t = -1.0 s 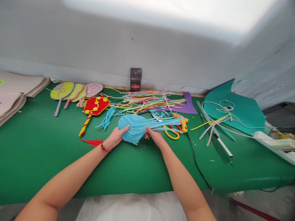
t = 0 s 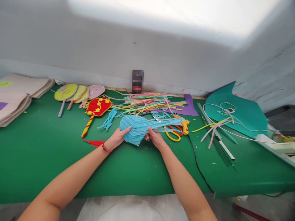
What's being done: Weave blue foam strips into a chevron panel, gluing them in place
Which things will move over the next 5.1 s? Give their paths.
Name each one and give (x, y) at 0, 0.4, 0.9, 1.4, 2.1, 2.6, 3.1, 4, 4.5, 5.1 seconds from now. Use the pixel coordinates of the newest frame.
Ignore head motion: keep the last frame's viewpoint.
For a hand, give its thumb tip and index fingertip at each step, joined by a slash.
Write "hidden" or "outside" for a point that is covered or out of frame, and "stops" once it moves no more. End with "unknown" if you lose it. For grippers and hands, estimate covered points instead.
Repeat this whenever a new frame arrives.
blue chevron panel: (136, 130) (135, 130) (136, 131) (139, 130) (141, 133) stops
left hand: (131, 127)/(133, 124) (128, 124)/(132, 124) (130, 125)/(134, 124) (131, 126)/(129, 119) (128, 127)/(130, 121) (141, 149)/(145, 137) unknown
right hand: (148, 127)/(147, 134) (147, 127)/(148, 134) (149, 124)/(149, 128) (153, 121)/(154, 127) (176, 116)/(173, 119) (166, 118)/(173, 116) (168, 118)/(173, 115) (185, 121)/(186, 119) (181, 126)/(185, 120) (185, 124)/(187, 119)

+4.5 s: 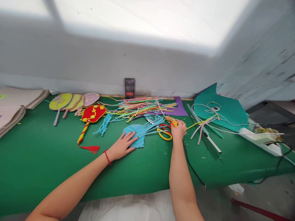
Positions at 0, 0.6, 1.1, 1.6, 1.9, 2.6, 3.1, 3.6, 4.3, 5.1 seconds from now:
single blue strip: hidden hidden hidden hidden hidden hidden (127, 103) (129, 110) (135, 126) (140, 130)
right hand: (173, 126)/(175, 120) (175, 124)/(177, 119) (148, 134)/(146, 132) (146, 134)/(147, 134) (146, 133)/(146, 133) (145, 133)/(146, 133) (145, 133)/(145, 133) (145, 133)/(145, 133) (145, 131)/(145, 131) (142, 131)/(141, 132)

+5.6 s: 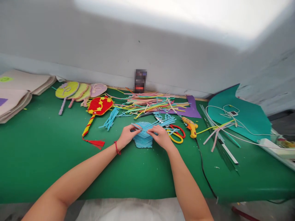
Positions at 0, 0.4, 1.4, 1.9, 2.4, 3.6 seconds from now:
single blue strip: (147, 132) (147, 133) (150, 132) (151, 131) (155, 125) (156, 126)
left hand: (141, 130)/(141, 129) (143, 132)/(144, 131) (135, 122)/(137, 123) (133, 121)/(135, 123) (128, 119)/(132, 119) (137, 127)/(135, 118)
right hand: (147, 132)/(146, 133) (146, 134)/(145, 135) (148, 133)/(147, 135) (151, 132)/(150, 134) (156, 128)/(156, 131) (156, 125)/(156, 129)

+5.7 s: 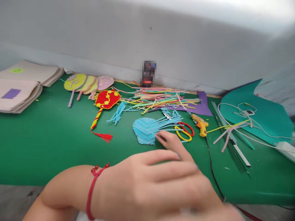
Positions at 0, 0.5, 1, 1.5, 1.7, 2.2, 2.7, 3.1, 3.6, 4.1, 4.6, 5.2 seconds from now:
single blue strip: (158, 135) (156, 139) (155, 141) (155, 140) (155, 140) (155, 142) (155, 142) (154, 140) (153, 138) stops
right hand: (157, 137)/(155, 139) (154, 140)/(153, 142) (154, 141)/(153, 143) (154, 141)/(153, 144) (154, 141)/(153, 144) (154, 142)/(154, 145) (154, 142)/(154, 144) (153, 139)/(152, 138) (150, 137)/(150, 137) (150, 136)/(148, 136) stops

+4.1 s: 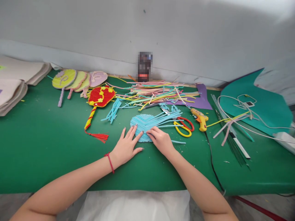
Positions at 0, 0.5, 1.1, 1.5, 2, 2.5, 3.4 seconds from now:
right hand: (148, 133)/(146, 134) (149, 133)/(146, 133) (149, 133)/(145, 134) (150, 132)/(145, 134) (156, 131)/(153, 132) (157, 129)/(152, 131) (157, 128)/(155, 130)

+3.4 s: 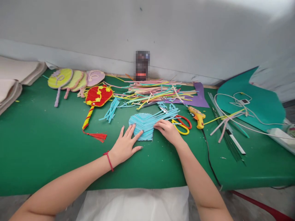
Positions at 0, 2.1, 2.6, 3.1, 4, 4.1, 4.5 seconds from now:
yellow hot glue gun: (198, 115) hidden (166, 112) (165, 113) (163, 114) (161, 116) (148, 119)
single blue strip: (151, 129) (150, 143) stops
left hand: (142, 147)/(143, 131) (125, 121)/(126, 121) (130, 123)/(130, 123) (130, 125)/(129, 125) (130, 128)/(130, 125) (130, 128)/(130, 123) (133, 132)/(129, 118)

